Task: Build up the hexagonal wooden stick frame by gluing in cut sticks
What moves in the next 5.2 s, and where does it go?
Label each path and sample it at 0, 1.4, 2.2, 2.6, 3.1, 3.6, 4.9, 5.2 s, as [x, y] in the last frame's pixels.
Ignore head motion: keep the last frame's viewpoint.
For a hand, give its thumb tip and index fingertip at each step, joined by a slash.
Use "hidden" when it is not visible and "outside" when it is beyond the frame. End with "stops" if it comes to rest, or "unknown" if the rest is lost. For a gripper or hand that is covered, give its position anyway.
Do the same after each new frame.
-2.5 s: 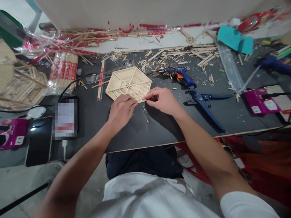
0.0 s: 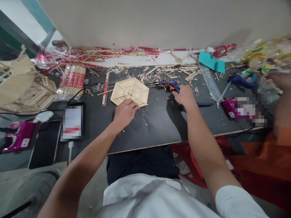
blue glue gun with orange trigger: [171, 86] [147, 99] [149, 98] [152, 97] [157, 95] [159, 95] [165, 92] [164, 93]
short cut wooden stick: [140, 107] [120, 95] stops
left hand: [138, 106]/[138, 109] [121, 96]/[122, 95] [121, 97]/[121, 96] [121, 97]/[121, 95] [121, 97]/[120, 96] [121, 97]/[120, 96] [122, 96]/[122, 97] [122, 97]/[122, 98]
right hand: [171, 92]/[175, 91] [149, 106]/[151, 104] [153, 105]/[154, 102] [155, 104]/[156, 101] [161, 102]/[160, 98] [163, 102]/[162, 97] [169, 99]/[167, 96] [169, 100]/[167, 95]

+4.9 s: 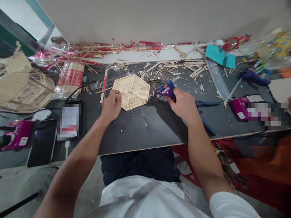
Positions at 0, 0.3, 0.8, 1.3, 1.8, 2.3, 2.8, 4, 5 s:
blue glue gun with orange trigger: [166, 90] [165, 91] [169, 87] [177, 83] [175, 86] [177, 88] stops
short cut wooden stick: [118, 94] [118, 95] [118, 96] [120, 98] [127, 103] [132, 103] [129, 106] [132, 108] [138, 105]
left hand: [120, 95]/[120, 96] [120, 95]/[120, 96] [121, 96]/[121, 97] [124, 97]/[125, 96] [131, 103]/[131, 103] [133, 104]/[132, 105] [132, 107]/[131, 105] [126, 103]/[126, 104] [130, 104]/[130, 106]
right hand: [170, 98]/[169, 94] [170, 98]/[168, 94] [166, 97]/[172, 87] [171, 93]/[186, 79] [175, 91]/[176, 89] [136, 102]/[136, 100] [137, 105]/[137, 107] [137, 105]/[139, 107] [147, 104]/[145, 101]

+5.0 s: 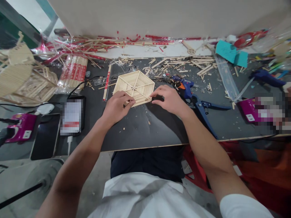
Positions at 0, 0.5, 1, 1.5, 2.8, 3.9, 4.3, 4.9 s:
left hand: [133, 102]/[134, 103] [137, 104]/[137, 103] [137, 104]/[136, 105] [136, 104]/[135, 104] [134, 106]/[131, 102] [130, 104]/[130, 105] [129, 108]/[127, 107] [130, 107]/[127, 107]

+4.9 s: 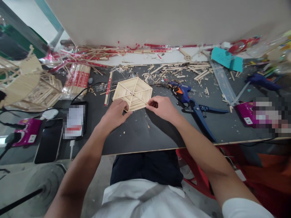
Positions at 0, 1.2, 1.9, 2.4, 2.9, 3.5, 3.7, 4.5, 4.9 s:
hexagonal wooden stick frame: [132, 94] [132, 94] [132, 94] [132, 94] [136, 92] [135, 91] [135, 91] [137, 100] [142, 105]
left hand: [130, 111]/[127, 111] [133, 108]/[131, 111] [136, 109]/[136, 104] [129, 110]/[134, 100] [126, 110]/[134, 98] [124, 108]/[137, 98] [124, 108]/[137, 99] [124, 95]/[125, 97] [131, 98]/[131, 99]
right hand: [147, 107]/[148, 107] [154, 98]/[153, 100] [149, 97]/[149, 99] [143, 100]/[150, 100] [151, 99]/[155, 98] [151, 97]/[155, 100] [152, 96]/[156, 100] [165, 83]/[169, 92] [157, 88]/[162, 92]

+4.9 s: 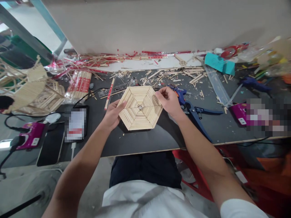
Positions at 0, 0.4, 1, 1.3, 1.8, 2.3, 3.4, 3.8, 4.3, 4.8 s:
hexagonal wooden stick frame: [140, 108] [142, 111] [144, 112] [144, 112] [142, 104] [143, 105] [142, 110] [142, 109] [143, 113] [144, 115]
left hand: [129, 102]/[130, 103] [136, 107]/[131, 105] [138, 111]/[134, 105] [137, 110]/[135, 106] [134, 108]/[134, 104] [133, 106]/[136, 103] [134, 104]/[133, 102] [133, 104]/[133, 102] [135, 106]/[135, 103] [137, 108]/[136, 106]
right hand: [154, 92]/[158, 95] [149, 98]/[153, 100] [149, 100]/[149, 100] [149, 99]/[150, 100] [153, 94]/[153, 96] [153, 94]/[152, 95] [143, 108]/[143, 97] [152, 98]/[153, 93] [156, 96]/[153, 97] [133, 100]/[134, 100]

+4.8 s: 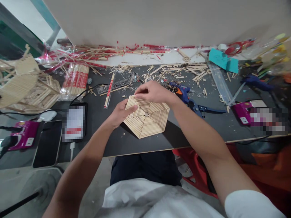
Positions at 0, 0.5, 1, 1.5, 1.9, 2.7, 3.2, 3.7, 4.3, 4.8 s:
hexagonal wooden stick frame: [146, 114] [147, 115] [146, 115] [147, 115] [147, 115] [144, 112] [145, 106] [144, 104] [141, 100] [140, 101]
left hand: [139, 107]/[138, 104] [141, 109]/[139, 105] [140, 108]/[140, 104] [140, 111]/[139, 105] [139, 108]/[138, 105] [134, 99]/[134, 100] [124, 95]/[128, 98] [131, 100]/[135, 99] [119, 97]/[132, 102] [130, 107]/[133, 105]
right hand: [135, 98]/[136, 98] [134, 98]/[137, 99] [135, 86]/[142, 90] [138, 98]/[137, 95] [150, 89]/[150, 91] [156, 100]/[155, 96] [157, 92]/[160, 99] [158, 89]/[155, 93] [152, 92]/[149, 95] [151, 93]/[152, 97]

